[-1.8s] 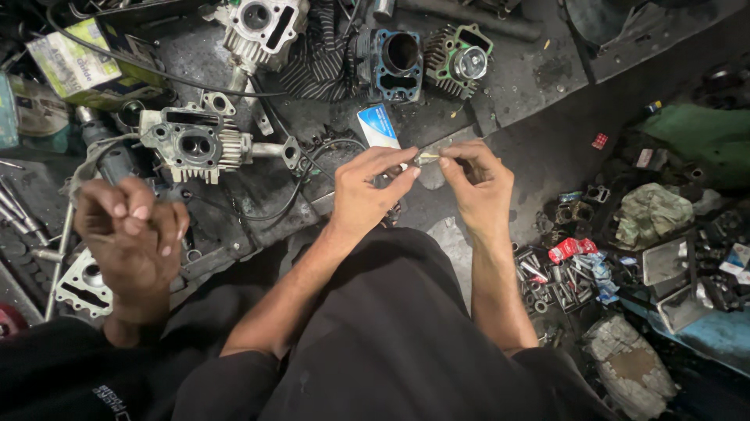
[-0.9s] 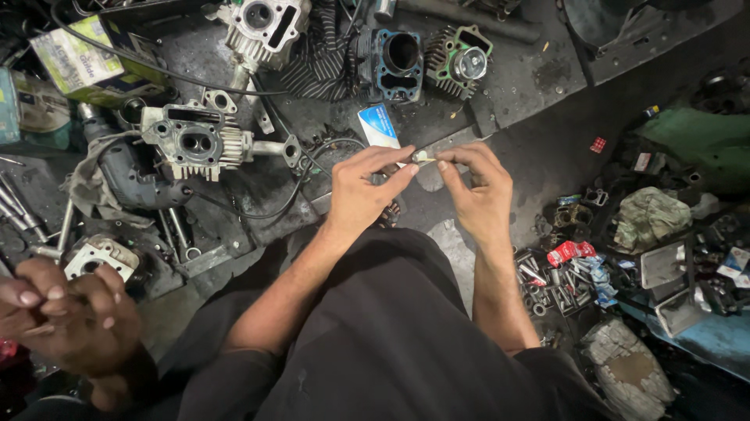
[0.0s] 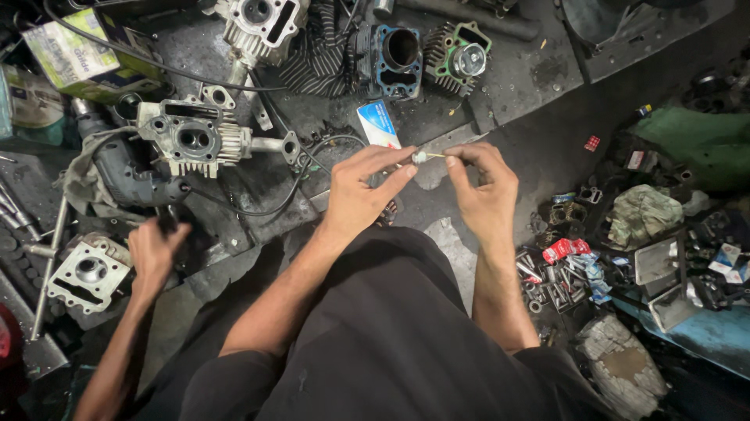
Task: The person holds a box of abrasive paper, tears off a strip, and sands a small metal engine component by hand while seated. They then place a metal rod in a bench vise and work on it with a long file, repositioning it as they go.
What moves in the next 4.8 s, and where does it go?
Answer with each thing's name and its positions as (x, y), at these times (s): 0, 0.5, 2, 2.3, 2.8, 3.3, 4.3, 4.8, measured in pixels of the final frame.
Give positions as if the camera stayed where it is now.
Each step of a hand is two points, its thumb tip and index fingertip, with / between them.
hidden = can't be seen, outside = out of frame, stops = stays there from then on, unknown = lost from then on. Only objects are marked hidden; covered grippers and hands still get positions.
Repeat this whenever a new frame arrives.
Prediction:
small silver threaded plug: (418, 157) (416, 166) (412, 169) (413, 163) (421, 174) (451, 189) (459, 210) (424, 277)
thin wooden matchstick: (436, 156) (429, 163) (424, 173) (426, 161) (440, 173) (460, 185) (465, 206) (431, 262)
left hand: (410, 171)/(409, 149) (406, 180)/(407, 155) (403, 176)/(401, 164) (402, 172)/(402, 157) (412, 187)/(413, 164) (441, 202)/(443, 182) (453, 222)/(451, 205) (420, 286)/(413, 275)
right hand: (450, 161)/(451, 152) (440, 170)/(443, 159) (434, 177)/(437, 168) (438, 171)/(442, 160) (451, 185)/(458, 172) (472, 188)/(476, 180) (476, 205)/(477, 199) (441, 260)/(442, 255)

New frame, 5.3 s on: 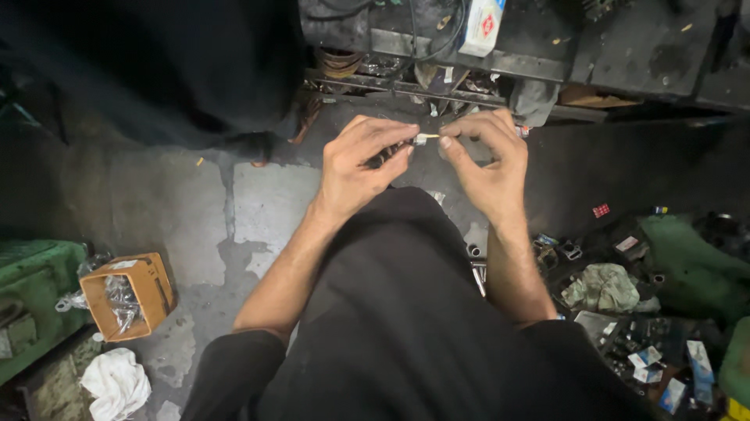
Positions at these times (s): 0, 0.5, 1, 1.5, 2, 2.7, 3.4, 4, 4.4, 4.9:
small silver threaded plug: (418, 139) (394, 202) (372, 267) (372, 263) (421, 214) (460, 197) (479, 198) (474, 197) (473, 196) (438, 186)
thin wooden matchstick: (431, 137) (409, 196) (385, 261) (385, 254) (431, 203) (469, 184) (487, 186) (481, 187) (481, 184) (507, 122)
left hand: (409, 150)/(412, 127) (385, 211)/(386, 194) (363, 270)/(362, 263) (365, 268)/(361, 261) (412, 223)/(412, 213) (448, 205)/(454, 195) (467, 208)/(474, 195) (461, 207)/(469, 194) (460, 210)/(468, 197) (431, 197)/(430, 185)
right hand: (441, 143)/(447, 134) (422, 199)/(425, 193) (397, 262)/(396, 258) (396, 257)/(399, 250) (445, 202)/(446, 196) (484, 182)/(484, 174) (498, 184)/(499, 176) (494, 188)/(500, 179) (495, 186)/(499, 177) (517, 119)/(521, 113)

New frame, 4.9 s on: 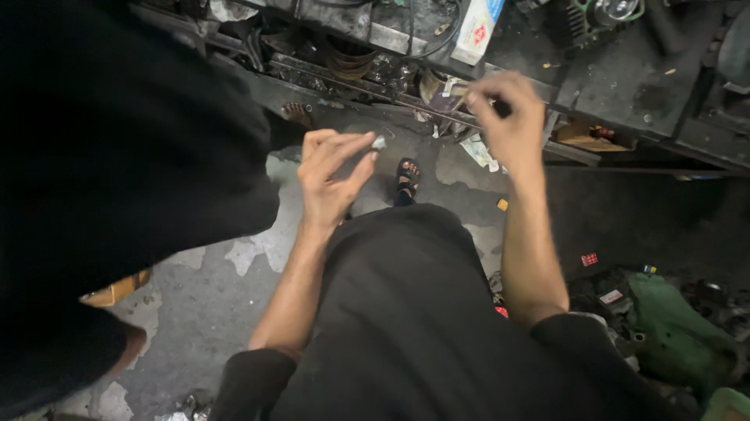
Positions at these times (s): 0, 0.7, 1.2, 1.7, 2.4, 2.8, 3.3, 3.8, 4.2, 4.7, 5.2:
small silver threaded plug: (379, 143) (361, 165) (364, 171) (370, 171) (385, 156) (391, 160) (395, 163) (394, 163) (400, 165) (396, 162) (407, 185)
thin wooden matchstick: (461, 102) (496, 29) (493, 24) (462, 69) (406, 153) (404, 153) (403, 151) (408, 157) (408, 150) (409, 163) (422, 181)
left hand: (372, 155)/(368, 137) (357, 177)/(352, 158) (360, 182)/(356, 164) (366, 181)/(362, 163) (374, 168)/(375, 151) (382, 172)/(383, 154) (381, 178)/(386, 161) (381, 176)/(384, 160) (384, 183)/(390, 164) (385, 176)/(387, 160) (376, 195)/(402, 187)
right hand: (470, 100)/(473, 93) (501, 23)/(503, 16) (498, 26)/(501, 18) (497, 29)/(498, 26) (424, 157)/(425, 142) (419, 155)/(420, 145) (418, 153)/(419, 142) (420, 157)/(422, 147) (423, 150)/(425, 141) (424, 163)/(424, 154) (437, 177)/(434, 170)

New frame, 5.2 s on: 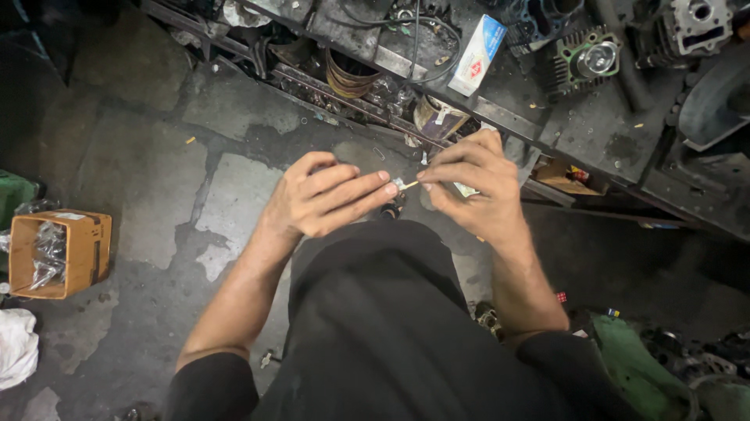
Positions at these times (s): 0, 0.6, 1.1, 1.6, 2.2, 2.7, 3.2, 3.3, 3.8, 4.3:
small silver threaded plug: (398, 185) (411, 193) (412, 194) (412, 194) (410, 190) (407, 188) (407, 181) (407, 177) (405, 173) (403, 161)
thin wooden matchstick: (411, 184) (422, 189) (423, 185) (422, 187) (420, 182) (417, 183) (417, 177) (419, 177) (416, 177) (416, 167)
left hand: (368, 191)/(394, 185) (381, 201)/(407, 195) (383, 201)/(409, 195) (382, 202)/(409, 197) (383, 199)/(407, 193) (380, 193)/(402, 185) (391, 181)/(401, 172) (392, 182)/(400, 170) (397, 183)/(396, 162) (395, 175)/(393, 150)

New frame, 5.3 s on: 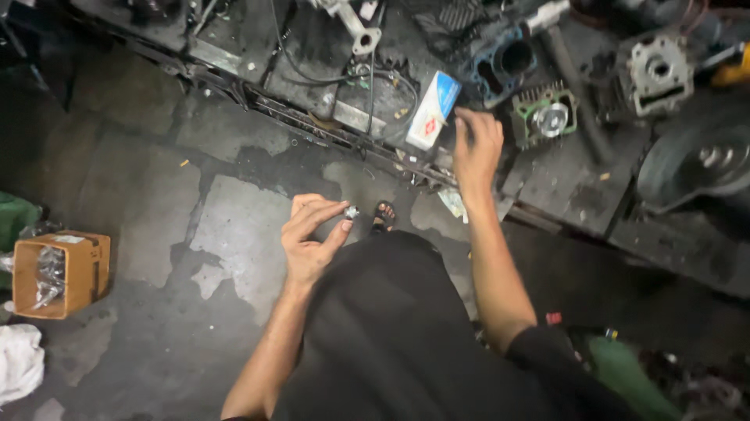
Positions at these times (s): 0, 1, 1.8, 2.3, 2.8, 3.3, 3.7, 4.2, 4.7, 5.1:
small silver threaded plug: (352, 212) (12, 125) outside outside outside outside outside outside outside outside
left hand: (348, 223)/(342, 204) (22, 139)/outside outside outside outside outside outside outside outside outside
right hand: (457, 123)/(456, 115) (54, 67)/(43, 57) outside outside outside outside outside outside outside outside

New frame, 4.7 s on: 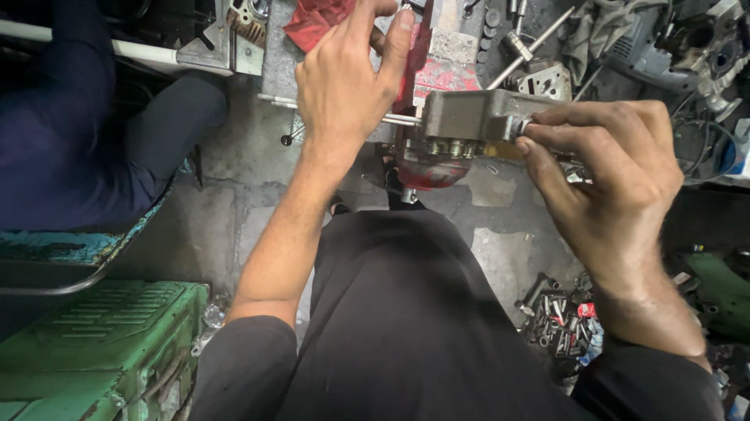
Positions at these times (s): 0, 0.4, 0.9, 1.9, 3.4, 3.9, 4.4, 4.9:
left hand: (406, 19)/(388, 12) (411, 19)/(391, 32) (413, 20)/(390, 38) stops
right hand: (535, 144)/(545, 141) (537, 148)/(546, 130) (544, 156)/(542, 129) (555, 155)/(545, 125) (533, 141)/(547, 125) (539, 150)/(542, 126) stops

